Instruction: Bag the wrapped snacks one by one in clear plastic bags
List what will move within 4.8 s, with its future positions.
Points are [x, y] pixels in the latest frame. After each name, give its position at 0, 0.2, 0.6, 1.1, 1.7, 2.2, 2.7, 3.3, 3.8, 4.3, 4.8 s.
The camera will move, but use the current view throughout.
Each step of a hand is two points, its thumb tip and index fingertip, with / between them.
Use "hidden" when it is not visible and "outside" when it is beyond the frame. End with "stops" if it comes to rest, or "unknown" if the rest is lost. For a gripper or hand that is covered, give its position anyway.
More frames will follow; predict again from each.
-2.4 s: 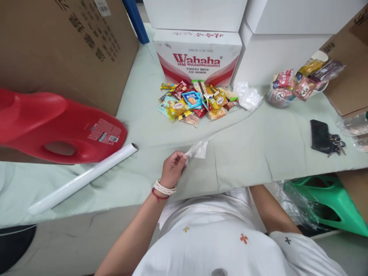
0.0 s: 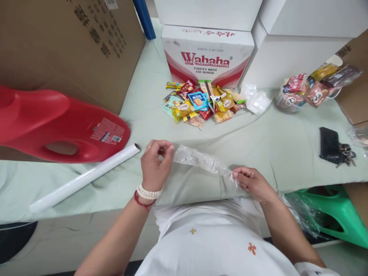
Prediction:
clear plastic bag: [202, 160] [201, 160] [212, 163] [217, 173] [214, 167] [222, 168] [217, 171] [219, 163] [221, 170] [220, 164] [208, 166]
pale orange wrapped cracker: [223, 117] [223, 117] [223, 117] [223, 117] [223, 117] [223, 117] [223, 117] [221, 116] [227, 144] [244, 118] [209, 159]
left hand: [180, 150]/[176, 150] [212, 170]/[210, 177] [225, 176]/[224, 180] [206, 173]/[200, 176] [216, 176]/[214, 173] [192, 155]/[187, 158] [194, 167]/[200, 166] [204, 170]/[199, 144] [204, 164]/[199, 144] [198, 159]/[195, 142] [193, 192]/[200, 172]
right hand: [233, 173]/[233, 178] [229, 178]/[228, 183] [228, 178]/[228, 175] [234, 167]/[228, 169] [225, 169]/[222, 170] [252, 155]/[250, 159] [231, 161]/[228, 151] [227, 124]/[225, 114] [230, 152]/[226, 145] [239, 120]/[239, 120] [217, 175]/[211, 155]

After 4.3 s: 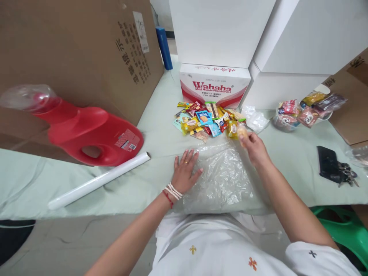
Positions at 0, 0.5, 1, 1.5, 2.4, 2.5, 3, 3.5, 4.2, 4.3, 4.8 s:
clear plastic bag: [221, 175] [211, 175] [216, 170] [214, 169] [217, 174] [217, 174] [220, 169] [214, 166] [293, 122] [307, 112] [299, 110]
pale orange wrapped cracker: [243, 133] [212, 168] [215, 175] [215, 175] [211, 175] [211, 175] [216, 169] [249, 149] [293, 123] [307, 112] [299, 110]
left hand: [201, 169]/[199, 153] [195, 200]/[203, 180] [186, 185]/[190, 187] [185, 168]/[189, 163] [191, 168]/[187, 163] [197, 175]/[194, 174] [214, 172]/[217, 168] [209, 169]/[209, 167] [187, 177]/[185, 177] [184, 185]/[183, 183] [184, 188]/[187, 185]
right hand: [239, 135]/[240, 135] [219, 185]/[213, 165] [244, 185]/[240, 187] [215, 152]/[212, 143] [221, 183]/[207, 180] [221, 183]/[207, 180] [229, 176]/[222, 171] [219, 172]/[214, 171] [297, 122]/[302, 116] [316, 107]/[316, 103] [305, 101]/[308, 100]

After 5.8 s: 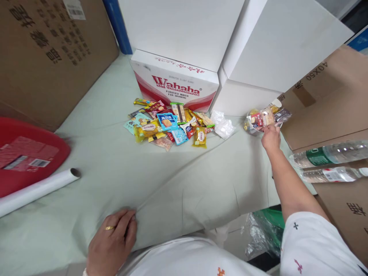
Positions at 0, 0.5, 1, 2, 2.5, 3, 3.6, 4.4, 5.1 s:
clear plastic bag: hidden [223, 130] [181, 177] [186, 177] [188, 176] [187, 175] [165, 191] [171, 197] [184, 208]
white paper bowl: [276, 112] [276, 112] [276, 112] [276, 117] hidden hidden [108, 98] stops
left hand: [133, 217]/[136, 213] [130, 222]/[136, 217] [163, 188]/[175, 182] unknown
right hand: [263, 133]/[259, 132] [229, 130]/[229, 132] [194, 181]/[197, 179] [281, 124]/[273, 127] [288, 110]/[267, 116] [215, 182]/[211, 170] [207, 186]/[209, 180] [192, 180]/[193, 184] [200, 188]/[200, 183]

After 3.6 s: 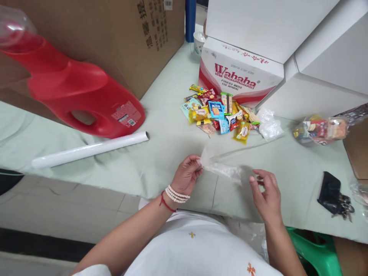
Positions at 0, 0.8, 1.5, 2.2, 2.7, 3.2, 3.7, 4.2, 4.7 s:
clear plastic bag: [221, 168] [224, 175] [234, 188] [229, 178] [235, 180] [231, 180] [231, 180] [235, 173] [231, 166]
yellow wrapped cake: [243, 132] [243, 132] [243, 132] [243, 132] [243, 132] [268, 123] [225, 171] stops
left hand: [203, 163]/[198, 160] [211, 162]/[211, 168] [222, 169]/[218, 177] [197, 162]/[195, 157] [205, 187]/[211, 163] [208, 192]/[212, 162] [196, 186]/[209, 174] [200, 170]/[199, 174] [199, 158]/[197, 160]
right hand: [245, 179]/[246, 174] [234, 168]/[231, 172] [238, 178]/[237, 174] [254, 167]/[253, 171] [268, 156]/[264, 160] [263, 132]/[268, 120] [236, 192]/[233, 172] [255, 179]/[250, 181] [228, 153]/[223, 147]

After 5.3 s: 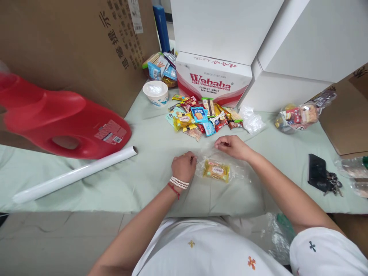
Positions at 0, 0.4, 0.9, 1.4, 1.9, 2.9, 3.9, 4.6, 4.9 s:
clear plastic bag: [220, 166] [214, 170] [227, 173] [221, 165] [284, 138] [272, 128] stops
yellow wrapped cake: [217, 171] [216, 170] [225, 173] [218, 164] [283, 138] [272, 128] stops
folded clear plastic bag: hidden hidden hidden hidden hidden hidden [222, 164] [234, 145] [234, 145]
left hand: [195, 157]/[194, 160] [194, 156]/[194, 159] [218, 171]/[221, 167] [223, 174]/[221, 168] [196, 181]/[196, 173] [190, 181]/[191, 180] [209, 165]/[206, 167] [204, 176]/[211, 176] [200, 177]/[207, 175]
right hand: [216, 148]/[215, 150] [212, 181]/[204, 178] [234, 176]/[236, 168] [224, 168]/[217, 167] [283, 136]/[286, 140] [264, 126]/[265, 126] [228, 161]/[226, 161] [215, 164]/[214, 165] [213, 164]/[211, 167]

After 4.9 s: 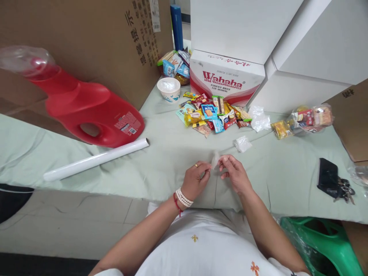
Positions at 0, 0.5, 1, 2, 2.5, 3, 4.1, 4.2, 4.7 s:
clear plastic bag: [216, 160] [215, 165] [222, 151] [214, 156] [208, 165] [202, 155] [202, 173] [206, 168] [215, 159]
left hand: [208, 171]/[215, 170] [213, 163]/[211, 167] [194, 147]/[191, 151] [213, 164]/[209, 171] [200, 174]/[199, 179] [211, 164]/[205, 172] [177, 166]/[178, 162] [193, 163]/[189, 156] [191, 148]/[192, 156]
right hand: [222, 158]/[220, 163] [216, 167]/[217, 171] [253, 160]/[255, 164] [237, 172]/[236, 177] [221, 163]/[220, 170] [216, 166]/[214, 169] [221, 150]/[220, 158] [219, 151]/[218, 158] [243, 151]/[241, 159]

